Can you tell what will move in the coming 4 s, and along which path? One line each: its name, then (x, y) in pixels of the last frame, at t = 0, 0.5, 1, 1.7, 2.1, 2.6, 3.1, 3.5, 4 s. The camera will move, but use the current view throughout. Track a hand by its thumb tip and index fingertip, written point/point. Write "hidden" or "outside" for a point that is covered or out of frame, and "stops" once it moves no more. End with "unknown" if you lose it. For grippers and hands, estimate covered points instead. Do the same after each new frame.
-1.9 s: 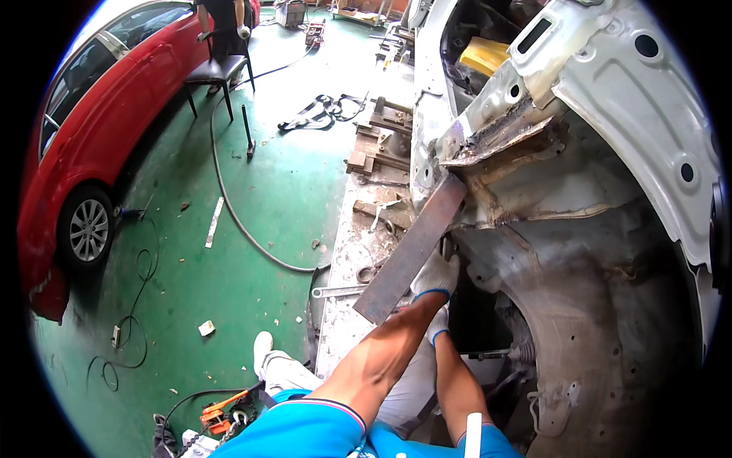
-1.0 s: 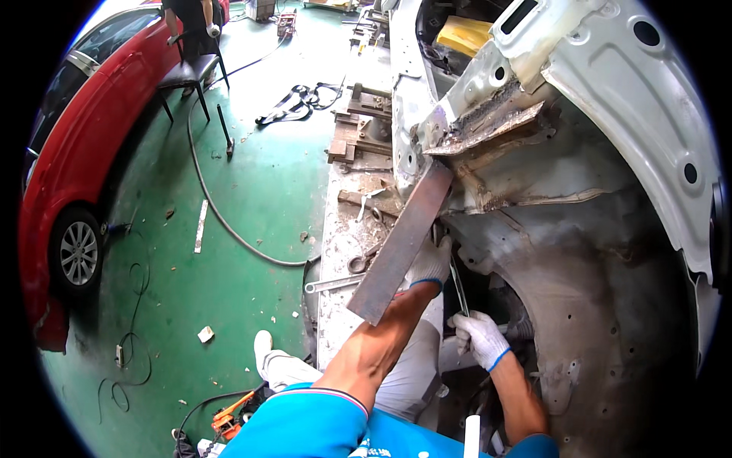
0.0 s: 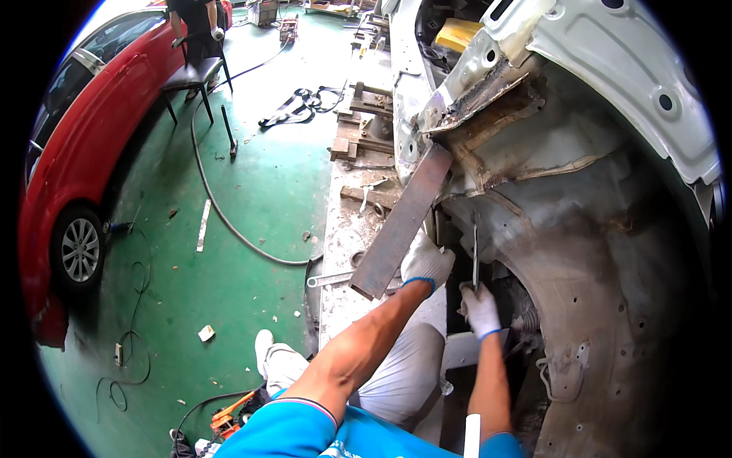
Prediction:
silver open-ended wrench: (476, 270) hidden hidden hidden hidden hidden hidden hidden (507, 261)
metal pulling clamp with ring: (435, 227) (438, 229) (443, 229) (437, 232) (438, 228) (445, 252) (444, 270) (451, 235) (451, 231)
left hand: (447, 250)/(417, 230) (454, 253)/(418, 227) (460, 259)/(425, 232) (449, 262)/(419, 236) (449, 261)/(416, 233) (461, 265)/(434, 239) (439, 271)/(440, 261) (451, 266)/(448, 268) (450, 265)/(450, 271)
right hand: (467, 288)/(464, 289) (435, 274)/(435, 270) (434, 284)/(433, 279) (430, 299)/(429, 295) (438, 300)/(435, 312) (445, 301)/(441, 307) (437, 295)/(434, 299) (478, 304)/(480, 297) (486, 321)/(490, 315)

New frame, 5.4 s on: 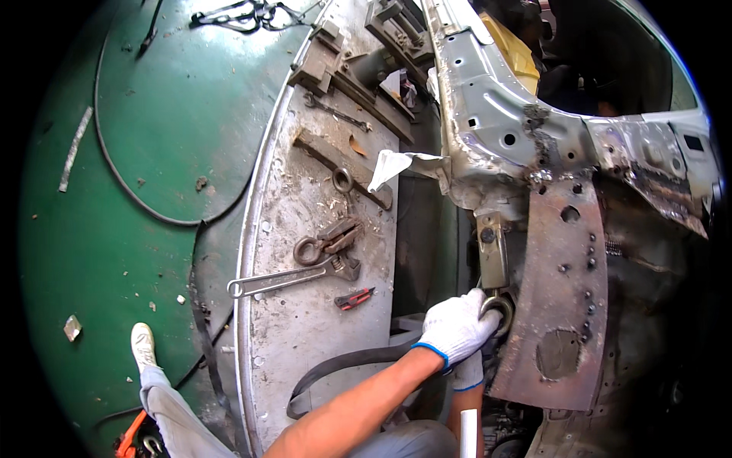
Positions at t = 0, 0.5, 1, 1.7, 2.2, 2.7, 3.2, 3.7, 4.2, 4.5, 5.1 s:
silver open-ended wrench: hidden (463, 263) (427, 276) (392, 229) (435, 272) (475, 302) (479, 301) (401, 210) (410, 242) (422, 256) (432, 272)
metal pulling clamp with ring: (493, 266) (479, 270) (491, 259) (488, 243) (485, 236) (487, 243) (488, 243) (490, 240) (491, 239) (486, 238) (483, 237)
left hand: (493, 310)/(474, 306) (470, 299)/(469, 289) (494, 270)/(485, 283) (495, 252)/(483, 265) (486, 246)/(479, 255) (490, 254)/(484, 262) (491, 256)/(482, 262) (488, 251)/(481, 260) (489, 253)/(482, 260) (487, 253)/(480, 261) (481, 249)/(474, 264)
right hand: (457, 339)/(451, 330) (446, 314)/(438, 305) (415, 302)/(413, 300) (394, 234)/(388, 231) (427, 289)/(418, 282) (471, 329)/(463, 330) (476, 331)/(472, 322) (392, 226)/(378, 225) (408, 256)/(397, 253) (420, 263)/(408, 258) (429, 292)/(413, 295)

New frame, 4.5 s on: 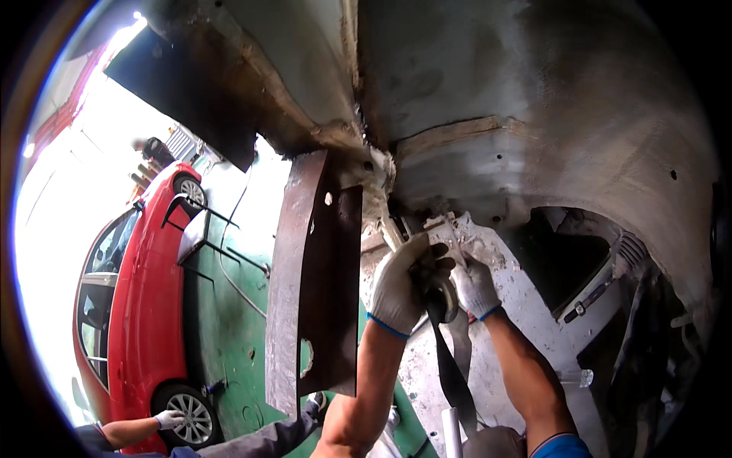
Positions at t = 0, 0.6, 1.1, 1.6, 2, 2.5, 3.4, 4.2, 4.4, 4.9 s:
silver open-ended wrench: (459, 250) (464, 261) (424, 233) (481, 257) (480, 263) (446, 232) (473, 245) (433, 232) (439, 234) (483, 270)
right hand: (457, 258)/(451, 262) (467, 282)/(472, 288) (420, 230)/(428, 232) (475, 268)/(481, 282) (482, 296)/(485, 295) (442, 249)/(450, 253) (460, 261)/(451, 263) (435, 246)/(432, 236) (441, 249)/(441, 244) (491, 282)/(466, 258)

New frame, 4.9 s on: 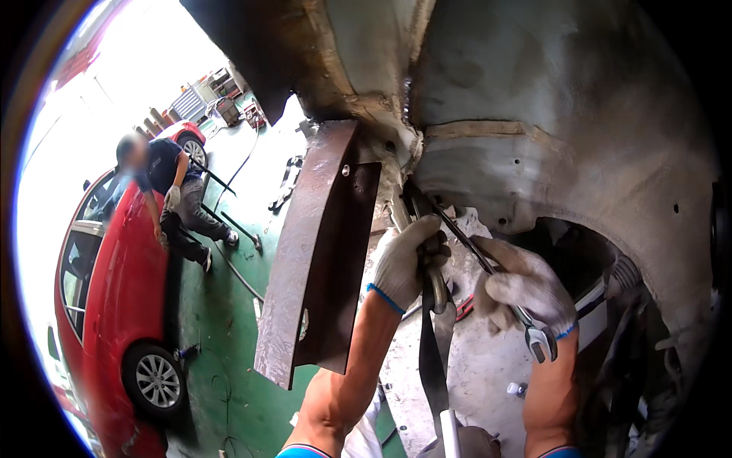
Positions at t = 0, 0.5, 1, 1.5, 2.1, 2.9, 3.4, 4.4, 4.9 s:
silver open-ended wrench: (485, 266) (486, 243) (440, 225) (478, 268) (484, 244) (449, 253) (507, 245) (447, 266) (471, 281)
right hand: (493, 277)/(469, 253) (477, 256)/(470, 252) (437, 236)/(439, 232) (471, 274)/(462, 273) (476, 254)/(471, 259) (442, 262)/(448, 256) (488, 246)/(486, 266) (443, 274)/(448, 272) (456, 270)/(456, 271)

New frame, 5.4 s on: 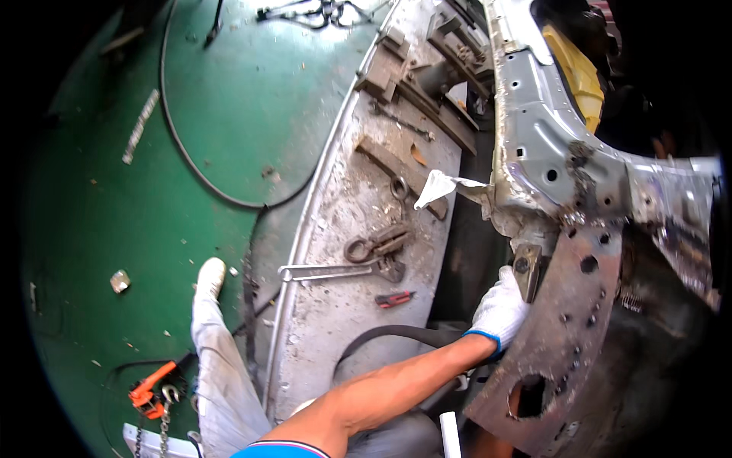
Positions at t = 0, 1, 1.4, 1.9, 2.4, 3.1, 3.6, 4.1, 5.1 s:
silver open-ended wrench: hidden hidden hidden (485, 296) (506, 323) (509, 341) (533, 346) (522, 337) (464, 264)
metal pulling clamp with ring: (526, 273) (545, 285) (538, 282) (527, 278) (514, 271) (512, 291) (510, 293) (512, 284) (513, 277)
left hand: (523, 288)/(506, 275) (539, 314)/(517, 288) (511, 293)/(499, 287) (529, 298)/(521, 291) (517, 294)/(505, 294) (498, 329)/(495, 296) (498, 327)/(496, 287) (504, 319)/(488, 281) (500, 318)/(484, 284)
right hand: (505, 312)/(497, 310) (520, 313)/(511, 312) (494, 321)/(485, 314) (478, 307)/(470, 299) (503, 333)/(490, 334) (503, 362)/(499, 336) (528, 364)/(522, 366) (515, 353)/(508, 360) (431, 282)/(429, 276)

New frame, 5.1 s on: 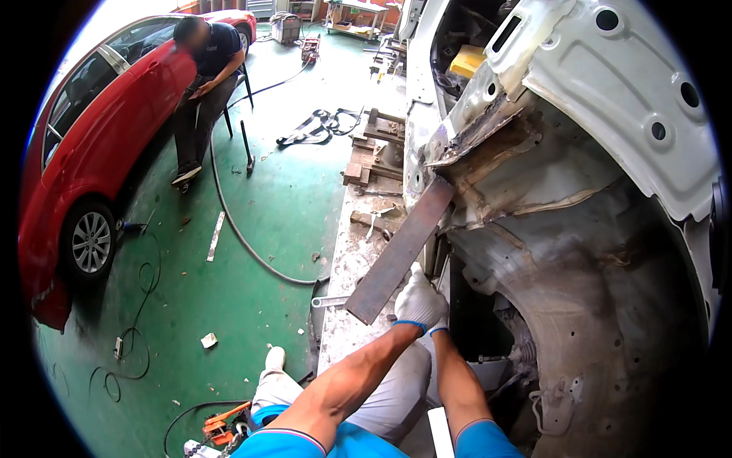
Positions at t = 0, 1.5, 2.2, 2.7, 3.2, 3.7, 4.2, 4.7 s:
silver open-ended wrench: (445, 275) hidden (452, 305) (465, 303) (446, 279) hidden hidden hidden
right hand: (420, 294)/(421, 292) (431, 329)/(427, 340) (442, 329)/(441, 336) (448, 329)/(446, 336) (432, 304)/(429, 298) (428, 295)/(425, 290) (427, 298)/(424, 291) (426, 307)/(422, 299)

